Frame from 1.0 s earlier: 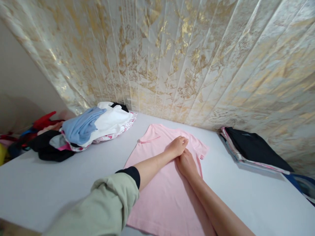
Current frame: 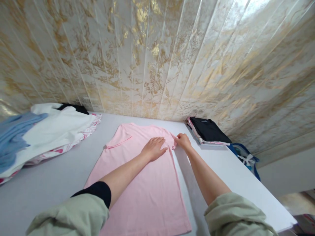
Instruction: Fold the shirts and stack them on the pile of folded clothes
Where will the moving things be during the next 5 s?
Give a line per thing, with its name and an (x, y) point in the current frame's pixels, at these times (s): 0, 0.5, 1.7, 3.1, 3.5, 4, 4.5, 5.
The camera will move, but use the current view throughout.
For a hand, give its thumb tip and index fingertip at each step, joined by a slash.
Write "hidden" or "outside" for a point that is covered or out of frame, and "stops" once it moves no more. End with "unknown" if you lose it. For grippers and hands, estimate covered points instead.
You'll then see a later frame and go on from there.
pink t-shirt: (141, 172) (141, 172) (140, 170) (142, 167) (141, 169) (137, 170) (137, 170) (134, 168)
left hand: (167, 148)/(166, 141) (152, 137)/(157, 136) (152, 137)/(154, 130) (160, 124)/(162, 126) (157, 135)/(163, 133) (139, 130)/(139, 124) (128, 136)/(127, 130) (119, 138)/(115, 137)
right hand: (177, 138)/(177, 138) (169, 127)/(167, 125) (157, 136)/(155, 131) (157, 138)/(155, 138) (160, 154)/(156, 151) (161, 151)/(163, 142) (161, 151)/(162, 143) (157, 141)/(159, 136)

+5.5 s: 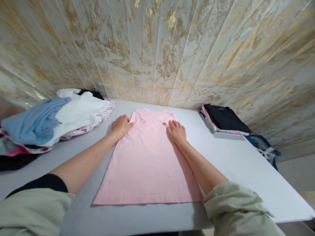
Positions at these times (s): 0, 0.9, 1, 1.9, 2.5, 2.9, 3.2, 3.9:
left hand: (132, 123)/(129, 122) (145, 122)/(143, 116) (145, 122)/(143, 117) (147, 124)/(144, 117) (141, 116)/(140, 115) (141, 117)/(140, 115) (147, 114)/(150, 112) (172, 111)/(175, 113)
right hand: (168, 127)/(169, 121) (169, 128)/(170, 122) (169, 128)/(170, 122) (169, 128)/(169, 122) (168, 127)/(168, 122) (168, 120)/(169, 116) (165, 120)/(170, 116) (177, 117)/(176, 119)

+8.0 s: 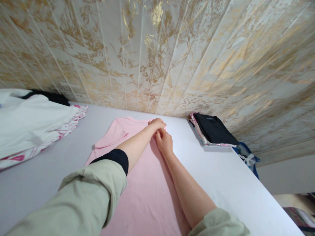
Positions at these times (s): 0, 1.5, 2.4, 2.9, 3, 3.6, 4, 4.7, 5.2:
pink t-shirt: (137, 170) (136, 172) (131, 175) (132, 173) (132, 174) (132, 174) (132, 174) (132, 174) (130, 176)
left hand: (166, 126)/(164, 127) (165, 123)/(164, 125) (114, 125)/(120, 123) (118, 127)/(121, 123) (118, 127)/(121, 123) (118, 127)/(121, 123) (118, 127)/(121, 122) (118, 127)/(121, 123) (121, 128)/(120, 121)
right hand: (157, 132)/(155, 135) (165, 135)/(162, 130) (156, 136)/(158, 129) (155, 137)/(156, 138) (157, 139)/(156, 139) (160, 141)/(159, 141) (163, 140)/(161, 142) (158, 133)/(159, 133) (153, 131)/(160, 125)

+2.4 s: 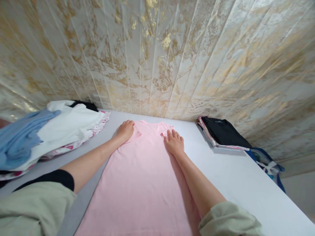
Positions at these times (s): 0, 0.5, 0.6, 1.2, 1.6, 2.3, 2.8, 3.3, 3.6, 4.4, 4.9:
left hand: (131, 126)/(136, 125) (135, 128)/(137, 125) (135, 128)/(137, 125) (135, 128)/(137, 125) (135, 128)/(137, 124) (134, 128)/(137, 125) (137, 129)/(136, 123) (132, 122)/(131, 123) (130, 122)/(130, 122) (139, 132)/(137, 131) (138, 132)/(137, 131)
right hand: (166, 136)/(168, 131) (166, 137)/(166, 138) (167, 138)/(167, 139) (170, 140)/(169, 141) (173, 139)/(171, 141) (168, 133)/(169, 134) (164, 132)/(170, 127) unknown

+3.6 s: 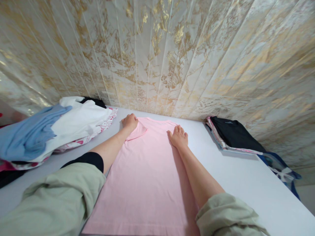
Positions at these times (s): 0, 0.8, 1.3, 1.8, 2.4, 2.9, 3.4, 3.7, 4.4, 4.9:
left hand: (136, 119)/(136, 120) (145, 130)/(143, 129) (144, 130)/(144, 129) (152, 189)/(159, 172) (142, 212)/(152, 188) (148, 193)/(153, 181) (155, 163)/(157, 157) stops

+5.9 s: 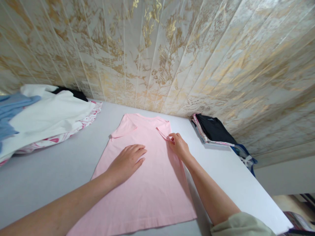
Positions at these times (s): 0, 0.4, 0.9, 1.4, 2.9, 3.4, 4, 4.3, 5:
left hand: (143, 158)/(147, 153) (143, 158)/(147, 153) (143, 158)/(147, 153) (143, 159)/(147, 153) (143, 158)/(147, 154) (142, 158)/(147, 153) (159, 129)/(161, 129) (157, 129)/(160, 129) (156, 126)/(157, 128)
right hand: (171, 142)/(168, 138) (173, 141)/(170, 140) (171, 141)/(170, 140) (173, 141)/(171, 140) (170, 143)/(170, 144) stops

